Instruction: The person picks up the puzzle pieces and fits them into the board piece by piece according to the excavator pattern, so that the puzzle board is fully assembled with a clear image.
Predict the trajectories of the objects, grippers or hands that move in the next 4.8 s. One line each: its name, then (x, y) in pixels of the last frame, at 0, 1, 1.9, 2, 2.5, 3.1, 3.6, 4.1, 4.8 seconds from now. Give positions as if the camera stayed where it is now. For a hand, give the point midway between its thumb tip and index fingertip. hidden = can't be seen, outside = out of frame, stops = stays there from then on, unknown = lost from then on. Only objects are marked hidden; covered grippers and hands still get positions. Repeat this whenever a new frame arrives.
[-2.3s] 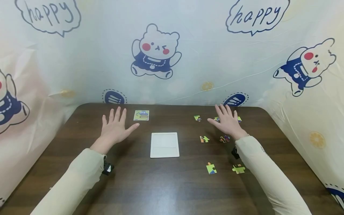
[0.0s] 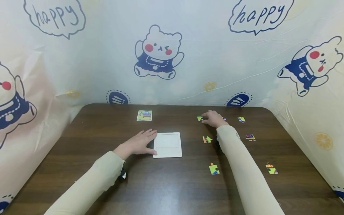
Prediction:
green corner puzzle piece with excavator arm: (200, 119) (189, 119) (163, 138) stops
right hand: (197, 119) (186, 118) (160, 136) (159, 137) (157, 138) (156, 139) (158, 137) (174, 124) (209, 115)

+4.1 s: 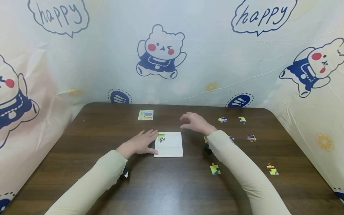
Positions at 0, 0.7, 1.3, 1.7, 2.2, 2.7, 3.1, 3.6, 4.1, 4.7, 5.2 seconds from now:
green and blue puzzle piece with excavator cab: (223, 120) (223, 120) (223, 120) (223, 121) (221, 120) (203, 118) (182, 127) (169, 136) stops
right hand: (176, 124) (210, 115) (219, 120) (219, 121) (218, 120) (200, 119) (180, 129) (166, 137) (165, 138) stops

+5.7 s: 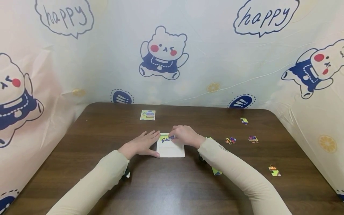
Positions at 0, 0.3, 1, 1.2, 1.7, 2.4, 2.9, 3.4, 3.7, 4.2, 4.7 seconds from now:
small green and purple corner puzzle piece: (245, 121) (245, 121) (245, 121) (244, 121) (244, 122) (243, 122) (242, 125) (241, 125) (233, 121) (208, 121) (186, 132)
right hand: (166, 139) (169, 134) (202, 114) (213, 111) (235, 115) (240, 123) (239, 125) (238, 126) (229, 123) (204, 123) (182, 134)

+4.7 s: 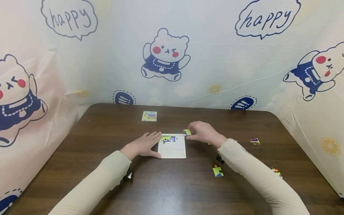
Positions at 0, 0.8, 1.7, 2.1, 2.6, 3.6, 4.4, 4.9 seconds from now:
small green and purple corner puzzle piece: (187, 133) (180, 139) stops
right hand: (183, 135) (174, 141) (173, 141) (174, 140) (191, 133) (209, 143) (209, 143) (201, 141)

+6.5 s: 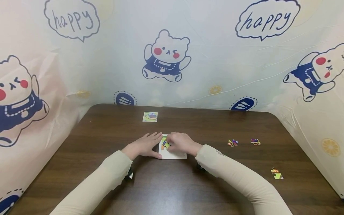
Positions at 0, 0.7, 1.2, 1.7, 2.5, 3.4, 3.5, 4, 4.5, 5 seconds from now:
purple and orange center puzzle piece: (233, 143) (233, 143) (233, 143) (233, 143) (233, 143) (233, 143) (233, 143) (233, 143) (231, 141) (218, 137)
right hand: (163, 147) (160, 147) (161, 147) (161, 147) (185, 133) (225, 140) (227, 142) (230, 144) (229, 143) (215, 139)

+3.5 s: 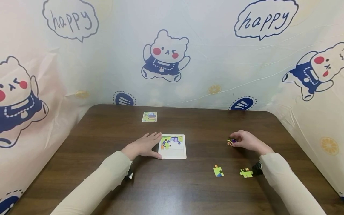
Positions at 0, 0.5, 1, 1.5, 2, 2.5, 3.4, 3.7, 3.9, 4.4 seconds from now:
purple and orange center puzzle piece: (232, 142) (232, 142) (230, 141) (217, 137) (197, 137) (178, 144) (173, 145) stops
right hand: (227, 142) (229, 144) (228, 142) (215, 138) (194, 138) (175, 144) (169, 144) stops

